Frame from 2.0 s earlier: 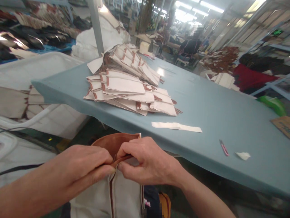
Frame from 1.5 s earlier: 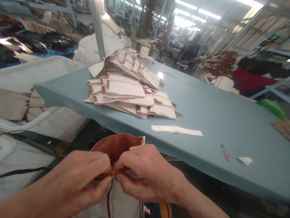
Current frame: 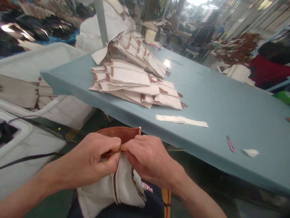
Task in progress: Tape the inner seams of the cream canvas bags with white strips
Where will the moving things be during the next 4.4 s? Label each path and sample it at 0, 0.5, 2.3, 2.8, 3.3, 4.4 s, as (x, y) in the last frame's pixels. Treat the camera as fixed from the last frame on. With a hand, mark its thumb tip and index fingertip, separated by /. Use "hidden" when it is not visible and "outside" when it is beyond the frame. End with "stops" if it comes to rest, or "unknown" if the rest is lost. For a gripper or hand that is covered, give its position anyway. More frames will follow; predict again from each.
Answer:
cream canvas bag with brown lining: (113, 179) (111, 159) (114, 153) (97, 180) (127, 179) (136, 166)
left hand: (116, 151)/(103, 160) (125, 120)/(112, 129) unknown
right hand: (124, 151)/(122, 158) (125, 137)/(124, 133) (130, 139)/(119, 129) (113, 150)/(118, 149) (140, 137)/(132, 144) (119, 151)/(135, 140)

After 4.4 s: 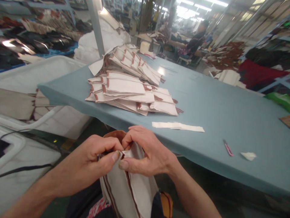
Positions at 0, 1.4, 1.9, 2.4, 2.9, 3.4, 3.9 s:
cream canvas bag with brown lining: (128, 182) (122, 199) (127, 190) (128, 183) (124, 190) (114, 200) (119, 196)
right hand: (111, 168)/(128, 153) (116, 175)/(123, 174) (120, 162)/(123, 164) (119, 156)/(121, 160) (106, 166)/(117, 165) (116, 171)/(116, 175) (118, 164)/(120, 168)

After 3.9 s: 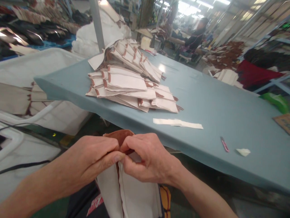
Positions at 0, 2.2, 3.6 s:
cream canvas bag with brown lining: (127, 187) (128, 169) (127, 171)
right hand: (124, 156)/(127, 161) (144, 158)/(150, 150) (123, 154)/(133, 152)

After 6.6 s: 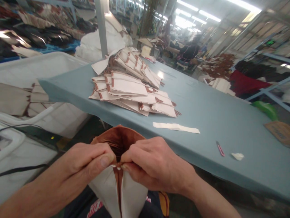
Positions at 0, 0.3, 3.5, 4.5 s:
cream canvas bag with brown lining: (119, 176) (119, 179) (129, 162) (136, 161)
right hand: (122, 161)/(124, 171) (127, 157)/(129, 166) (151, 135)/(151, 133) (164, 121)/(164, 125)

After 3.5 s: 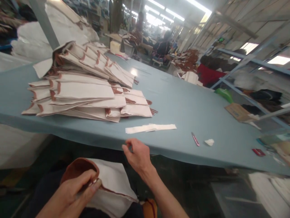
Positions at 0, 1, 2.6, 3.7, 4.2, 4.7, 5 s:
cream canvas bag with brown lining: (103, 185) (111, 181) stops
white tape strip: (152, 128) (152, 127) (185, 124) (118, 142) (99, 168) (82, 163) (91, 172)
left hand: (103, 179)/(94, 192) (118, 145)/(115, 139) (136, 137)/(133, 131) unknown
right hand: (123, 147)/(123, 145) (137, 126)/(138, 131) (195, 106)/(193, 107) (125, 114)/(126, 122) (98, 133)/(109, 144) (110, 144)/(113, 147) (123, 156)/(125, 160)

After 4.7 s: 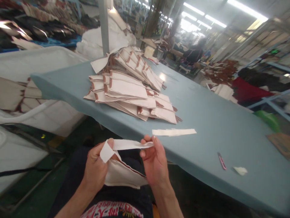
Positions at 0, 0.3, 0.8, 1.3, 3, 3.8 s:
cream canvas bag with brown lining: (122, 173) (122, 173) (122, 173) (122, 173) (97, 205) (106, 182)
white tape strip: (125, 145) (128, 155) (123, 169) (121, 161) (115, 188) (124, 180)
right hand: (154, 136)/(150, 140) (155, 151)/(152, 155) (153, 159)/(147, 162) (118, 160)/(120, 166) (117, 183)/(118, 192) (118, 177)/(123, 186)

